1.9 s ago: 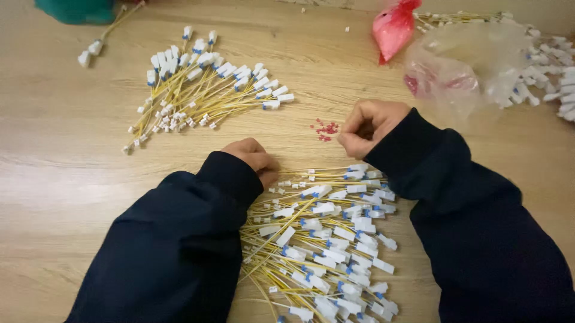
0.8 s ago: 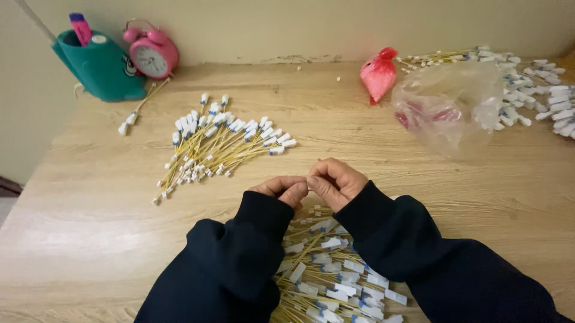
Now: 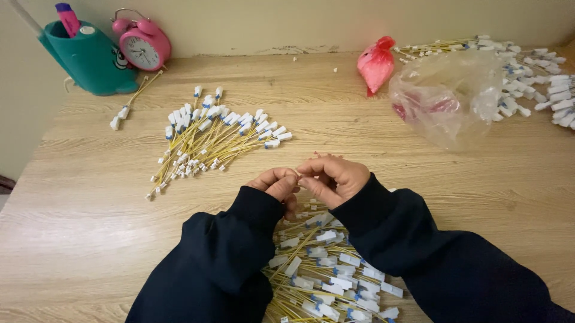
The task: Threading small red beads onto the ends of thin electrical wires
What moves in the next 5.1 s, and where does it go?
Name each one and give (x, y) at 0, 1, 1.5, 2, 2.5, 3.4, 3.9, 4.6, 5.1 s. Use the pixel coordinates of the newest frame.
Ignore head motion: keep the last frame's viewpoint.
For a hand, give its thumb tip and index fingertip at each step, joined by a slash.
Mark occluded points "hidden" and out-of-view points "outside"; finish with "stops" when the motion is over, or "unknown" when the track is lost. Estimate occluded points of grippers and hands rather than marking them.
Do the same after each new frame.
yellow wire with white connectors: (302, 176) (309, 180) (311, 180) (306, 182) (304, 184) (308, 185) (322, 181) stops
right hand: (301, 175)/(299, 167) (304, 179)/(302, 174) (304, 178)/(303, 175) (305, 179)/(302, 183) (306, 181)/(303, 186) (307, 194)/(322, 204) (304, 180)/(300, 175) (305, 180)/(299, 178) (307, 179)/(300, 181)

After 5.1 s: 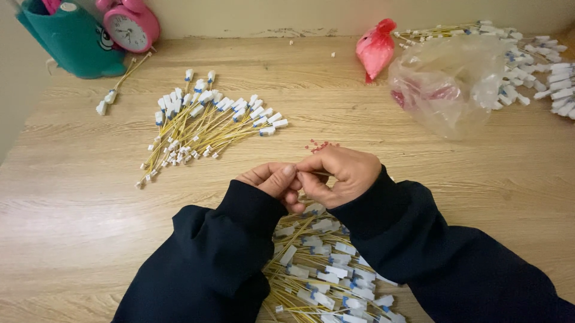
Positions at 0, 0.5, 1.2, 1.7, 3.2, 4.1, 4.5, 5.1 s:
right hand: (304, 170)/(297, 172) (303, 179)/(296, 182) (304, 176)/(297, 178) (316, 181)/(315, 184) (307, 176)/(309, 183) (308, 171)/(301, 167) (304, 174)/(300, 169) (308, 174)/(300, 172)

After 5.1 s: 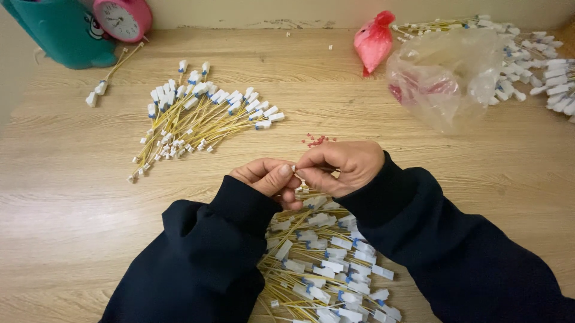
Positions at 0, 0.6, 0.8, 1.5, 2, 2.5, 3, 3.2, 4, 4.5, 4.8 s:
yellow wire with white connectors: (318, 169) (311, 164) (316, 166) (314, 171) (313, 167) (318, 164) (241, 118) stops
yellow wire with white connectors: hidden hidden hidden hidden hidden hidden (296, 186) (296, 186) (306, 173) (304, 148) (306, 144)
left hand: (289, 168)/(294, 168) (284, 164)/(292, 166) (286, 164)/(293, 166) (294, 167)/(299, 169) (288, 166)/(293, 164) (289, 160)/(293, 161) (204, 129)/(207, 132) (200, 131)/(184, 125) (263, 176)/(264, 170) (255, 154)/(256, 140) (255, 152)/(260, 144)
right hand: (305, 168)/(296, 167) (301, 165)/(295, 159) (301, 167)/(297, 159) (299, 177)/(296, 180) (305, 164)/(301, 161) (302, 163)/(297, 151) (308, 178)/(308, 172) (302, 187)/(302, 180) (321, 170)/(317, 164) (328, 146)/(332, 140) (331, 145)/(334, 139)

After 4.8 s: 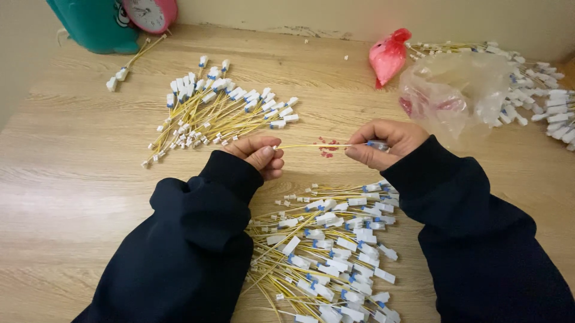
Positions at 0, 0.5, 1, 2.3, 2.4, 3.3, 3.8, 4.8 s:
yellow wire with white connectors: (323, 145) (323, 154) (327, 175) (329, 178) (329, 178) (303, 173) (300, 163) (300, 174)
left hand: (271, 149)/(275, 142) (276, 157)/(278, 149) (289, 173)/(289, 165) (295, 176)/(297, 171) (296, 174)/(299, 168) (298, 168)/(299, 167) (293, 165)/(295, 164) (295, 167)/(301, 167)
right hand: (348, 148)/(351, 143) (354, 153)/(352, 144) (355, 146)/(353, 140) (323, 140)/(328, 143) (319, 129)/(321, 133) (299, 159)/(301, 162) (296, 165)/(293, 157) (299, 161)/(303, 166)

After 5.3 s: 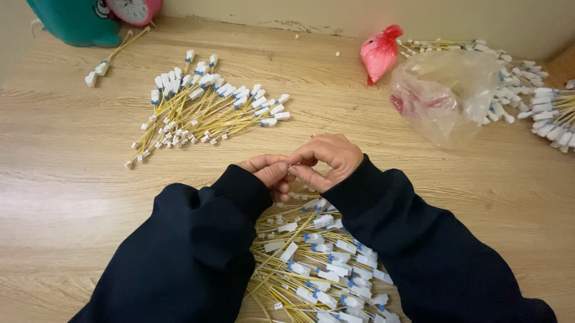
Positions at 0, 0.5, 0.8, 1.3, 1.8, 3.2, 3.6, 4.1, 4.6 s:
yellow wire with white connectors: (297, 165) (290, 165) (291, 167) (295, 170) (307, 166) (305, 165) (309, 164) (313, 171) (318, 165)
left hand: (288, 166)/(291, 162) (287, 163)/(290, 161) (288, 165)/(289, 164) (289, 166)/(292, 163) (286, 166)/(284, 152) (284, 160)/(288, 161) (285, 161)/(289, 164) (290, 165)/(293, 166) (285, 160)/(290, 159)
right hand: (289, 166)/(288, 164) (286, 164)/(290, 163) (288, 163)/(291, 162) (297, 170)/(295, 172) (294, 166)/(289, 162) (293, 162)/(288, 159) (298, 164)/(293, 159) (297, 171)/(299, 182) (303, 161)/(297, 156)

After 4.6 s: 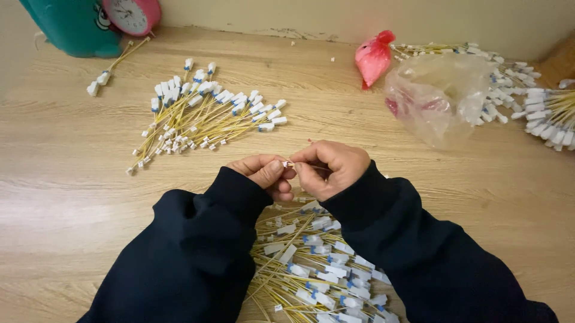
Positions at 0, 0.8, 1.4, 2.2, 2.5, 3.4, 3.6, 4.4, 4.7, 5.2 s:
yellow wire with white connectors: (314, 167) (221, 88) hidden hidden hidden hidden hidden hidden hidden hidden
yellow wire with white connectors: hidden (329, 190) (321, 195) (306, 173) (321, 170) (313, 177) (314, 178) (304, 183) (298, 177) (293, 173)
left hand: (282, 163)/(287, 162) (181, 118)/(192, 121) (259, 144)/(248, 122) (282, 167)/(281, 163) (277, 168)/(275, 160) (276, 167)/(273, 161) (278, 170)/(276, 163) (287, 174)/(289, 167) (291, 173)/(293, 169) (288, 169)/(290, 169)
right hand: (299, 163)/(293, 159) (316, 166)/(315, 163) (308, 193)/(310, 185) (314, 177)/(310, 166) (337, 179)/(335, 166) (329, 152)/(331, 146) (328, 151)/(329, 146) (304, 167)/(305, 162) (295, 165)/(296, 166) (288, 166)/(288, 170)

